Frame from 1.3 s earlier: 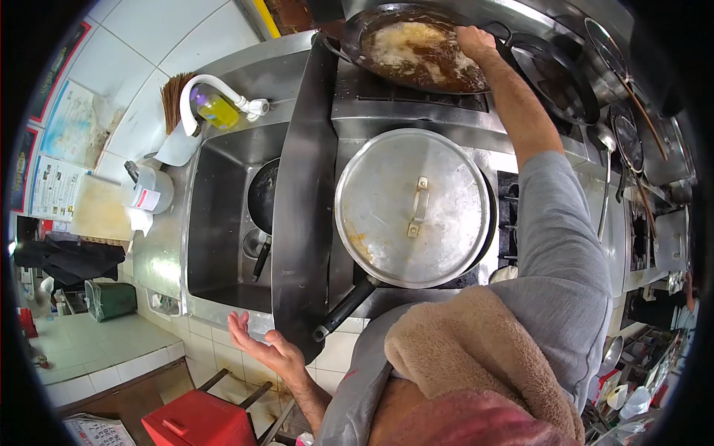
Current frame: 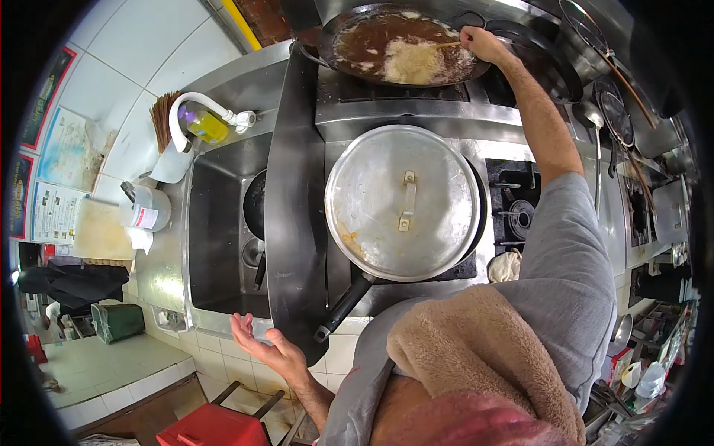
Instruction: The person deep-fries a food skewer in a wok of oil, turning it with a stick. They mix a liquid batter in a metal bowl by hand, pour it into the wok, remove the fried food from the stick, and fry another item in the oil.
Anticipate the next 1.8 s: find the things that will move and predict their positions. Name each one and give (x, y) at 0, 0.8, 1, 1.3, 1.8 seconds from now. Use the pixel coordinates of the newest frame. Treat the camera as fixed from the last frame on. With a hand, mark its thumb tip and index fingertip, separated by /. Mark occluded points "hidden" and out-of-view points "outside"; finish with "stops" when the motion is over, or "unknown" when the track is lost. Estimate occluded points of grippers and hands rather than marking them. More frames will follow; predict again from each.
wooden skewer with battered food: (419, 54) (378, 55) (373, 48) (371, 34) (416, 17)
right hand: (465, 40)/(462, 37) (400, 34)/(400, 33) (397, 22)/(394, 26) (409, 11)/(409, 8) (446, 10)/(448, 8)

